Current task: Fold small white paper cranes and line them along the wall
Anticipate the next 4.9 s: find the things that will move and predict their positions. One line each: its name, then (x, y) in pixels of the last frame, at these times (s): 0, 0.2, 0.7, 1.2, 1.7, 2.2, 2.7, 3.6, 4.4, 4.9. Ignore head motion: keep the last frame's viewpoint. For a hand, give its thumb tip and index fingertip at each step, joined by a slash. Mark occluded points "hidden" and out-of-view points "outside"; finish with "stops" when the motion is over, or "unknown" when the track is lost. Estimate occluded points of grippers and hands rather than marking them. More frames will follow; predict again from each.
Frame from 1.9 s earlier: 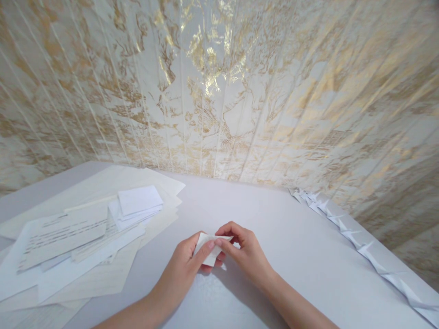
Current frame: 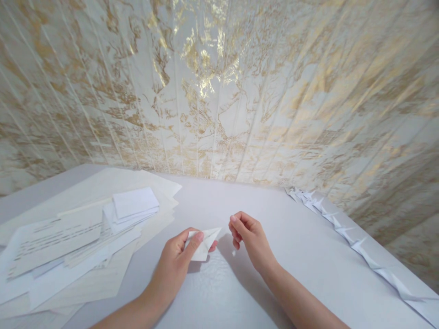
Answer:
small folded white origami paper: (202, 244) (207, 248) (209, 249) (207, 249) (214, 245) (218, 240) (219, 259) (221, 271) (219, 276) (219, 270)
left hand: (207, 231)/(211, 248) (213, 236)/(213, 255) (220, 251)/(221, 252) (223, 251)/(222, 252) (222, 247)/(224, 247) (218, 244)/(222, 240) (208, 275)/(214, 266) (211, 290)/(221, 269) (205, 272)/(218, 273) (215, 257)/(222, 262)
right hand: (229, 216)/(232, 230) (209, 236)/(215, 240) (213, 235)/(221, 242) (211, 237)/(221, 245) (218, 231)/(225, 238) (229, 221)/(239, 231) (222, 234)/(223, 238) (230, 279)/(219, 262) (236, 269)/(224, 262) (231, 260)/(223, 252)

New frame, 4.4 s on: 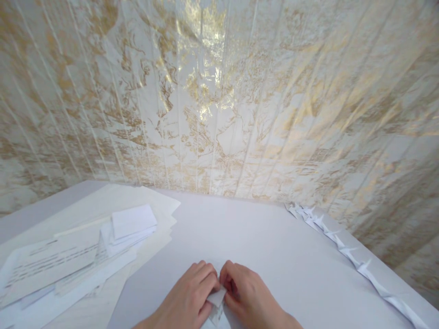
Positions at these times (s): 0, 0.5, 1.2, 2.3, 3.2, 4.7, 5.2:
small folded white origami paper: (217, 305) (217, 299) (213, 301) (215, 297) (219, 268) (222, 279) (222, 279)
left hand: (202, 301)/(216, 302) (213, 283)/(220, 289) (209, 284)/(217, 290) (219, 268)/(216, 282) (225, 263)/(233, 276) (235, 285)/(237, 288) (228, 278)/(228, 292)
right hand: (235, 297)/(222, 288) (230, 287)/(221, 277) (227, 291)/(220, 282) (220, 280)/(221, 285) (227, 261)/(228, 269) (222, 275)/(214, 280) (221, 269)/(218, 269)

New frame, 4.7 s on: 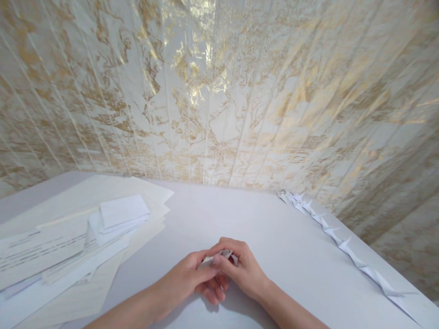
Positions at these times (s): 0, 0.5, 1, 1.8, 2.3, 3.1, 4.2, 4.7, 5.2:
small folded white origami paper: (214, 260) (214, 260) (213, 254) (212, 266) (212, 265) (214, 270) (213, 265) (214, 259) (226, 243)
left hand: (226, 264)/(229, 267) (221, 258)/(221, 272) (215, 255)/(216, 270) (215, 254)/(216, 281) (214, 252)/(219, 276) (217, 253)/(214, 291) (220, 260)/(221, 275) (220, 256)/(222, 276) (218, 258)/(218, 268)
right hand: (214, 256)/(206, 262) (213, 251)/(210, 251) (216, 259)/(207, 249) (217, 253)/(211, 256) (222, 246)/(218, 267) (214, 250)/(215, 260) (218, 246)/(226, 266) (230, 233)/(225, 243) (233, 227)/(236, 240)

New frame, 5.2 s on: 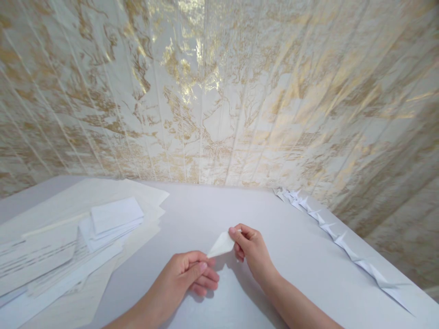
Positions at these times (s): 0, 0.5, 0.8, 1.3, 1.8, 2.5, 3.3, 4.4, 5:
small folded white origami paper: (222, 244) (209, 267) (216, 255) (206, 267) (207, 265) (207, 272) (206, 270) stops
left hand: (214, 260)/(216, 269) (222, 270)/(218, 286) (217, 267)/(212, 284) (201, 268)/(210, 258) (199, 267)/(202, 268) (202, 273)/(203, 280) (203, 266)/(201, 274) (199, 259)/(202, 263) (201, 258)/(202, 272)
right hand: (229, 228)/(233, 241) (209, 253)/(213, 266) (222, 234)/(225, 247) (216, 262)/(214, 264) (217, 263)/(211, 264) (211, 270)/(209, 274) (209, 264)/(210, 269) (216, 261)/(214, 260) (218, 262)/(214, 265)

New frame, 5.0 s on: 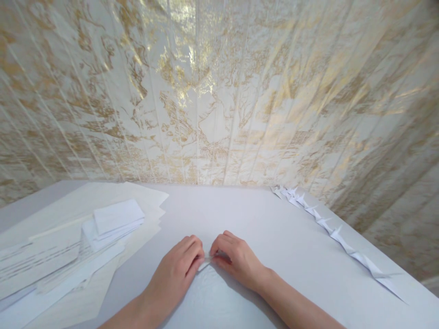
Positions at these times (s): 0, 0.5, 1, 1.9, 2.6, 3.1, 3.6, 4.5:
small folded white origami paper: (206, 262) (206, 258) (205, 261) (207, 251) (204, 243) (182, 198) (199, 198) (200, 200)
left hand: (200, 254)/(201, 267) (199, 253)/(198, 265) (202, 253)/(199, 261) (197, 247)/(197, 250) (199, 240)/(191, 255) (179, 196)/(178, 207) (201, 192)/(201, 203) (207, 197)/(193, 218)
right hand: (216, 258)/(212, 261) (212, 259)/(211, 255) (210, 255)/(212, 262) (218, 244)/(219, 251) (219, 222)/(222, 231) (181, 207)/(190, 212) (204, 199)/(209, 212) (205, 192)/(208, 193)

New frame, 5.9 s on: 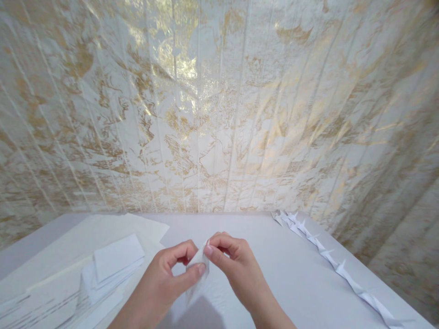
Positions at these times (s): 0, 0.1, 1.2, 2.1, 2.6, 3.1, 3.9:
small folded white origami paper: (200, 269) (200, 269) (201, 258) (198, 252) (200, 250) (205, 252) (205, 258)
left hand: (201, 263)/(185, 274) (204, 267)/(189, 278) (203, 257)/(197, 273) (199, 252)/(190, 267) (200, 249)/(191, 263) (199, 250)/(197, 254) (199, 246)/(197, 258)
right hand: (203, 248)/(204, 263) (208, 243)/(206, 256) (208, 253)/(212, 262) (202, 256)/(211, 268) (205, 255)/(211, 265) (207, 250)/(208, 265) (200, 252)/(205, 268)

